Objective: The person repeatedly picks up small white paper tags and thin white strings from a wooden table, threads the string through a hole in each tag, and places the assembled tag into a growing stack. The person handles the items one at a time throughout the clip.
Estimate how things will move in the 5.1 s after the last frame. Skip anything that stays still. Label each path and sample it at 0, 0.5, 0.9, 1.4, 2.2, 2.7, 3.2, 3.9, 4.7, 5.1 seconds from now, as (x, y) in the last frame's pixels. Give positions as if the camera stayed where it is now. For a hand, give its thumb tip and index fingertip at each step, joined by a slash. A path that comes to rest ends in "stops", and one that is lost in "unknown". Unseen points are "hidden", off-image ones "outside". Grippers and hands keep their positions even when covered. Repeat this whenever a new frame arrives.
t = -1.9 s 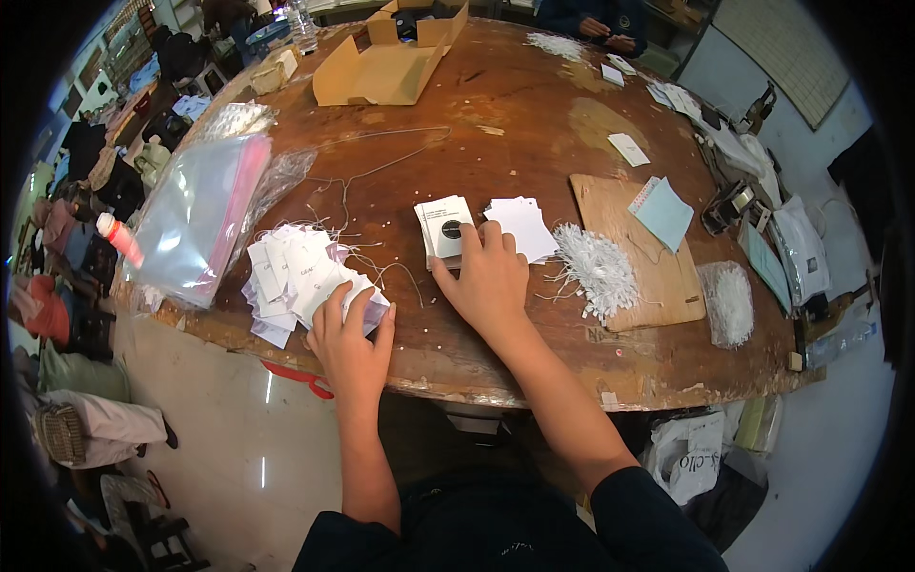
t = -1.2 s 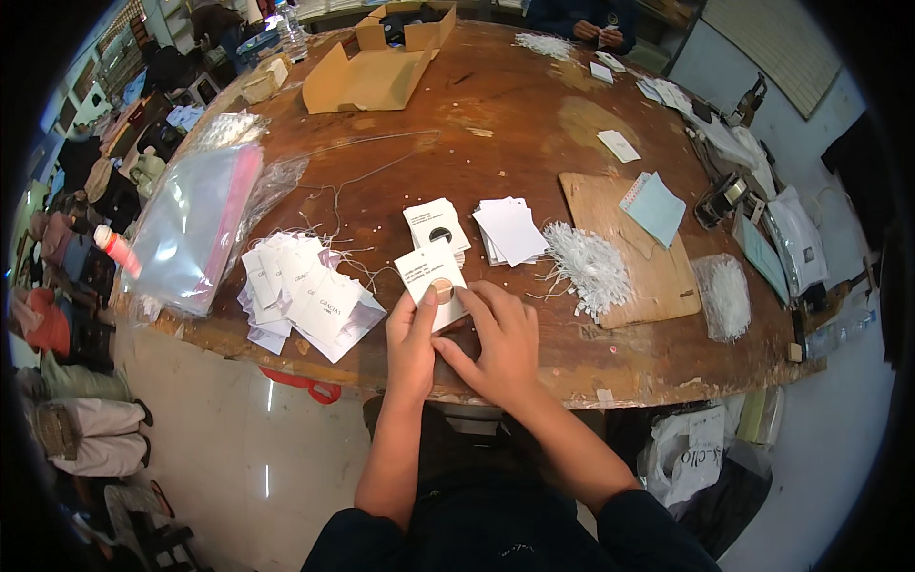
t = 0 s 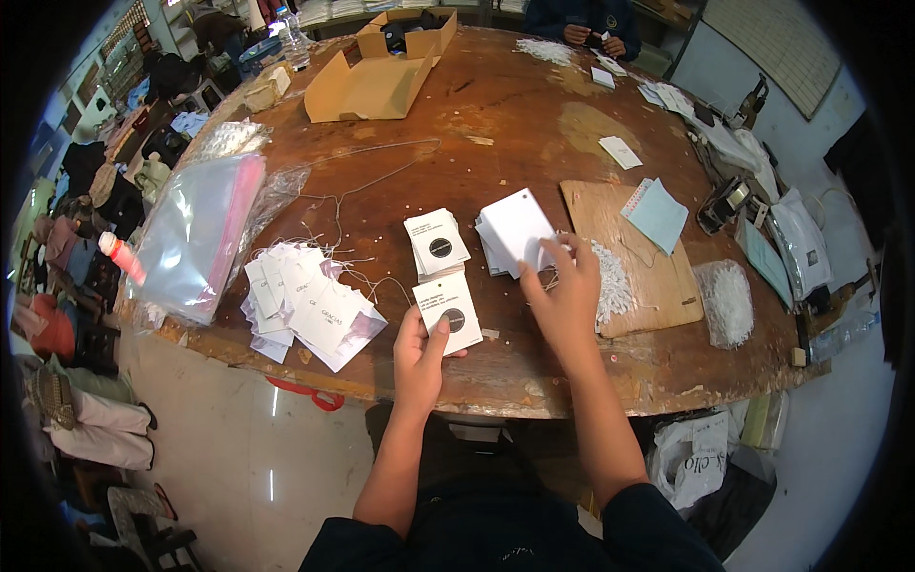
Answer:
cream printed tag with black circle: (448, 313) hidden hidden hidden hidden hidden hidden (536, 364) hidden hidden
plain white paper tag: (519, 229) (460, 319) (457, 320) (457, 324) (464, 330) (466, 333) (467, 334) (501, 375) (473, 340) (485, 335)
thin white string: hidden hidden hidden hidden (625, 290) (630, 296) (634, 309) (519, 322) (497, 313) (496, 330)
left hand: (444, 318)/(442, 298) (419, 316)/(444, 296) (440, 316)/(458, 306) (440, 317)/(458, 308) (446, 318)/(463, 311) (449, 322)/(465, 314) (452, 321)/(468, 315) (492, 358)/(510, 354) (473, 340)/(475, 325) (479, 350)/(481, 326)
right hand: (526, 267)/(545, 247) (464, 370)/(476, 330) (464, 376)/(474, 337) (469, 375)/(480, 337) (627, 281)/(628, 284) (639, 286)/(634, 293) (655, 284)/(645, 302) (522, 332)/(516, 334) (496, 326)/(499, 323) (503, 322)/(501, 323)

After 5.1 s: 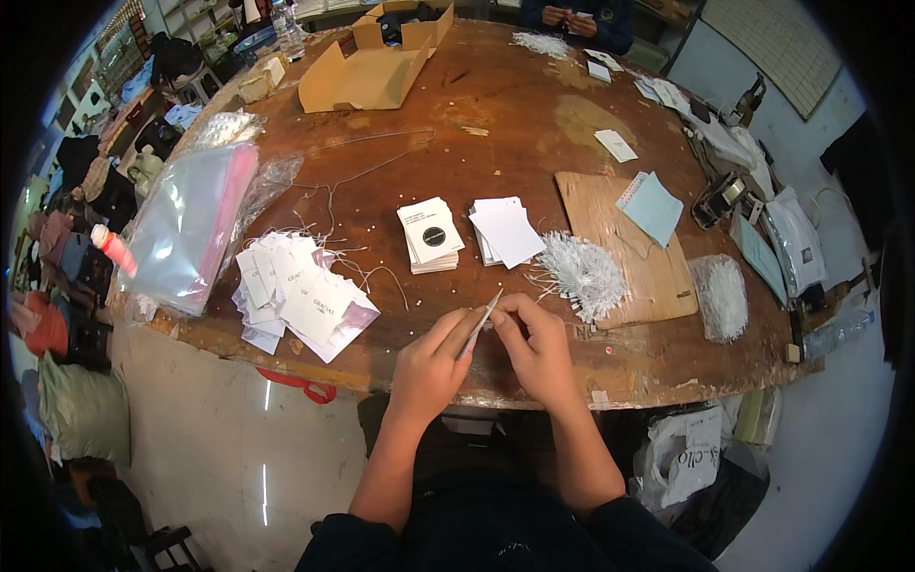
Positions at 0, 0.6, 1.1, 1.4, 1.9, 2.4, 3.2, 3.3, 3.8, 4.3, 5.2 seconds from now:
cream printed tag with black circle: hidden (415, 307) (316, 295) (325, 304) stops
plain white paper tag: (479, 325) (416, 331) hidden hidden hidden hidden hidden hidden hidden hidden hidden
thin white string: (490, 320) (490, 280) hidden hidden hidden hidden hidden hidden hidden hidden hidden
cream printed tag with black circle: (430, 230) (430, 230) (430, 230) (433, 226) (439, 297) (446, 294) (449, 295) (449, 294) (456, 262) (467, 271) (478, 273)
plain white paper tag: (508, 233) (508, 233) (508, 233) (508, 233) (508, 233) (500, 252) (508, 229) (513, 217) (454, 304) (467, 315) (469, 316)
left hand: (473, 340)/(475, 316) (424, 343)/(428, 332) (380, 321)/(351, 297) (391, 317)/(367, 292) (427, 298)/(439, 288) (432, 300)/(425, 278) (435, 302)/(425, 278) (435, 302)/(425, 279) (421, 295)/(438, 277) (452, 308)/(454, 284) (460, 313)/(457, 289)
right hand: (497, 312)/(495, 313) (522, 255)/(526, 275) (418, 267)/(448, 233) (430, 259)/(452, 234) (495, 256)/(527, 231) (502, 298)/(520, 268) (512, 254)/(525, 240) (516, 247)/(529, 235) (456, 355)/(474, 314) (494, 297)/(492, 288) (493, 293)/(490, 296)

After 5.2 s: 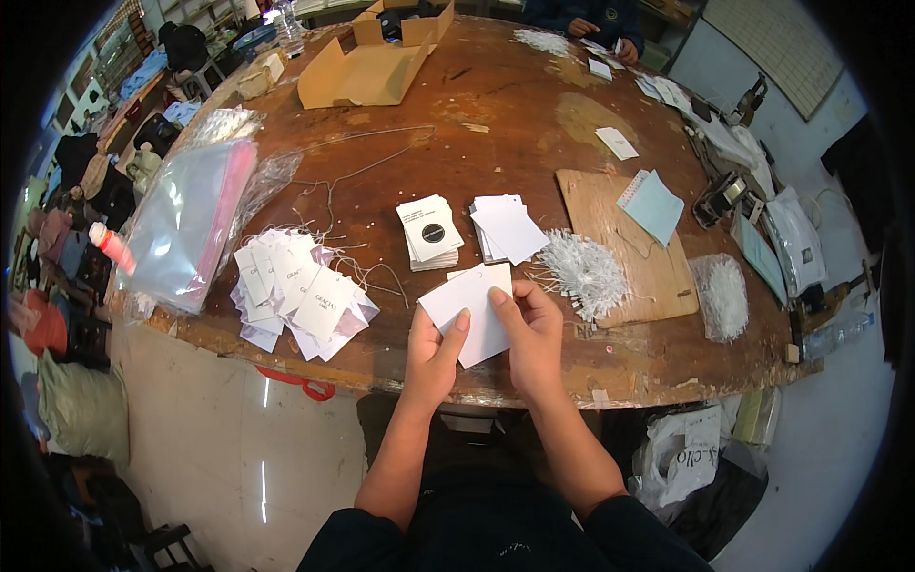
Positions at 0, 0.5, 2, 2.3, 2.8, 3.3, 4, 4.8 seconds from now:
cream printed tag with black circle: (479, 270) (501, 287) (550, 376) (529, 341) (486, 288) (482, 289) (460, 297) (290, 288)
plain white paper tag: (469, 315) (474, 314) (512, 382) (491, 357) (473, 330) (474, 330) (473, 343) hidden
thin white string: hidden (602, 291) (529, 313) (552, 305) (508, 297) (500, 298) (511, 335) hidden
left hand: (460, 311)/(457, 286) (468, 310)/(461, 286) (502, 376)/(515, 349) (483, 348)/(491, 309) (466, 327)/(462, 298) (465, 326)/(464, 300) (470, 335)/(487, 319) (375, 311)/(363, 287)
right hand: (494, 291)/(490, 293) (604, 288)/(610, 289) (545, 285)/(535, 293) (608, 249)/(597, 254) (508, 304)/(511, 307) (505, 307)/(508, 304) (500, 302)/(499, 315) (420, 264)/(447, 233)

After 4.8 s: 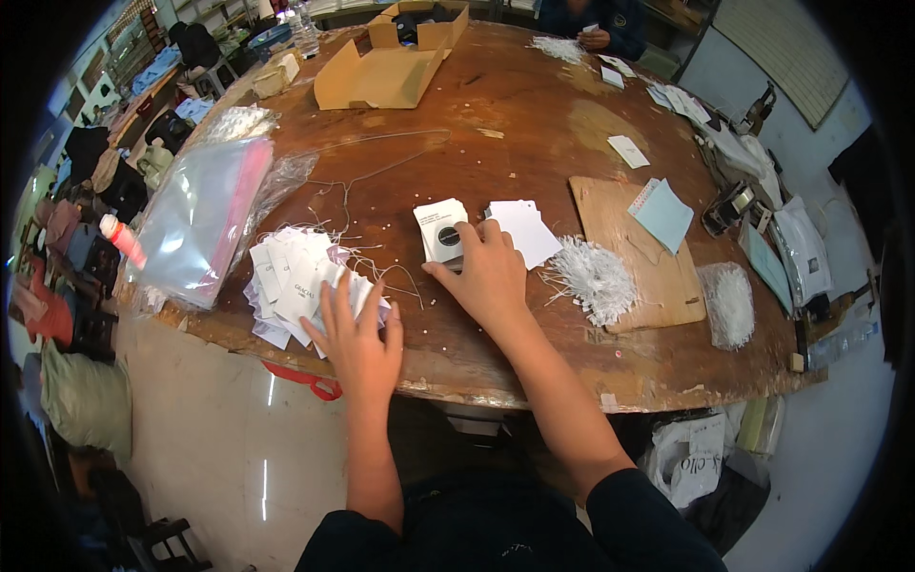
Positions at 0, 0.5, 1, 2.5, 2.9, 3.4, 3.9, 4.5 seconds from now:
cream printed tag with black circle: (443, 229) (446, 246) (461, 305) (443, 297) (453, 296) (440, 298) (447, 299) (455, 306)
left hand: (390, 311)/(378, 287) (418, 296)/(419, 274) (447, 302)/(450, 282) (429, 302)/(425, 282) (443, 302)/(440, 284) (431, 305)/(426, 285) (438, 309)/(433, 287) (444, 313)/(440, 292)
right hand: (435, 266)/(462, 236) (448, 291)/(467, 252) (523, 265)/(544, 242) (525, 262)/(544, 248) (519, 268)/(542, 247) (519, 267)/(541, 247) (523, 263)/(539, 247) (526, 270)/(544, 258)

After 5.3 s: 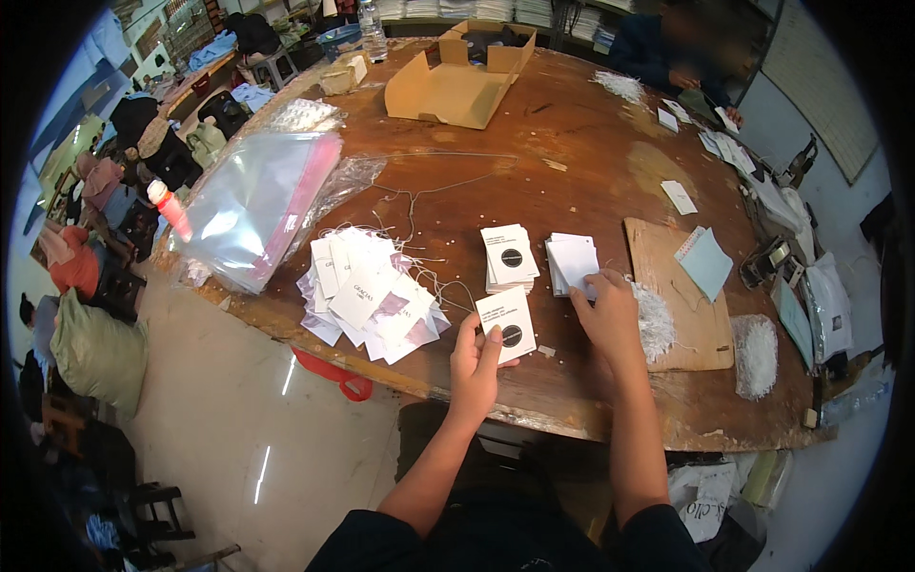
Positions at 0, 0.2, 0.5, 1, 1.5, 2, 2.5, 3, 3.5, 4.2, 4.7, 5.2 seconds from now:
cream printed tag with black circle: (506, 325) (507, 324) (506, 325) (504, 325) (501, 324) (297, 444) (348, 409) (409, 365) (471, 319) (487, 316) (489, 318) (526, 312)
plain white paper tag: (575, 263) (576, 262) (582, 257) (587, 229) (580, 219) (319, 426) (339, 404) (468, 355) (486, 356) (489, 359) (491, 361) (521, 349)
left hand: (494, 328)/(492, 310) (494, 328)/(492, 309) (495, 329)/(491, 309) (493, 328)/(490, 308) (488, 328)/(485, 309) (302, 452)/(285, 430) (322, 403)/(323, 384) (453, 349)/(459, 331) (461, 344)/(468, 323) (467, 349)/(479, 333) (472, 351)/(480, 334) (515, 340)/(513, 326)
right hand: (575, 291)/(589, 284) (582, 291)/(592, 282) (588, 284)/(599, 269) (599, 248)/(601, 229) (600, 264)/(599, 250) (358, 471)/(331, 466) (375, 434)/(356, 421) (479, 351)/(478, 341) (503, 340)/(502, 348) (512, 340)/(502, 341) (513, 340)/(504, 343) (627, 325)/(632, 320)

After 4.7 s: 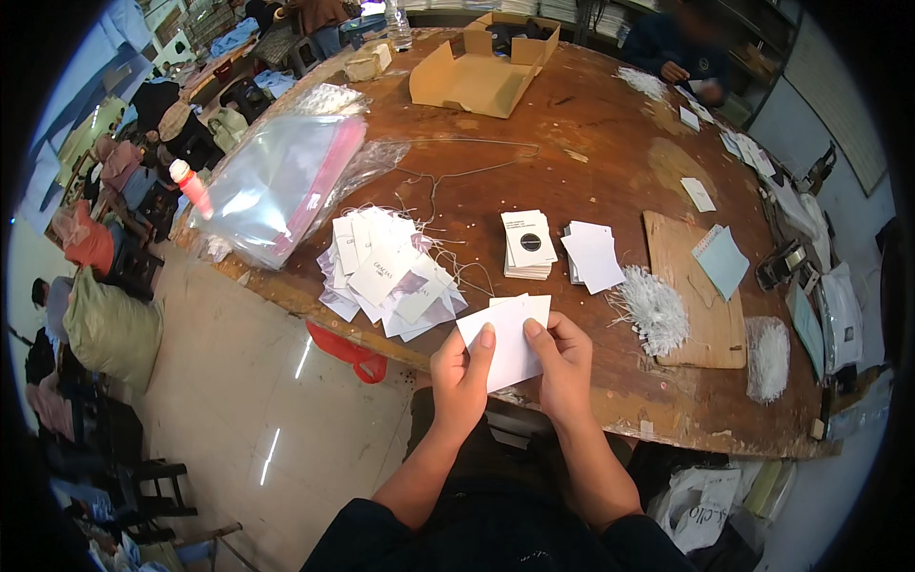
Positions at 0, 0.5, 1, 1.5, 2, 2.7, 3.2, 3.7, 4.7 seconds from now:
cream printed tag with black circle: (506, 299) (543, 296) (551, 299) (559, 300) (566, 302) (601, 324) (570, 308) (537, 292) (535, 323)
plain white paper tag: (506, 342) (536, 333) (542, 337) (549, 336) (552, 338) (584, 360) (525, 322) (525, 330) (537, 326)
thin white string: hidden (643, 316) (661, 279) (686, 276) (702, 268) (594, 309) (586, 316) (557, 310) (552, 306)
left hand: (488, 330)/(496, 315) (531, 323)/(529, 310) (538, 326)/(538, 316) (543, 327)/(545, 315) (546, 327)/(547, 316) (573, 347)/(580, 329) (515, 311)/(518, 298) (526, 321)/(525, 308) (536, 337)/(536, 311)
right hand: (528, 322)/(520, 325) (642, 315)/(647, 311) (662, 283)/(663, 277) (703, 281)/(705, 274) (723, 267)/(723, 262) (592, 313)/(595, 304) (613, 311)/(609, 326) (562, 311)/(564, 307) (558, 304)/(555, 305)

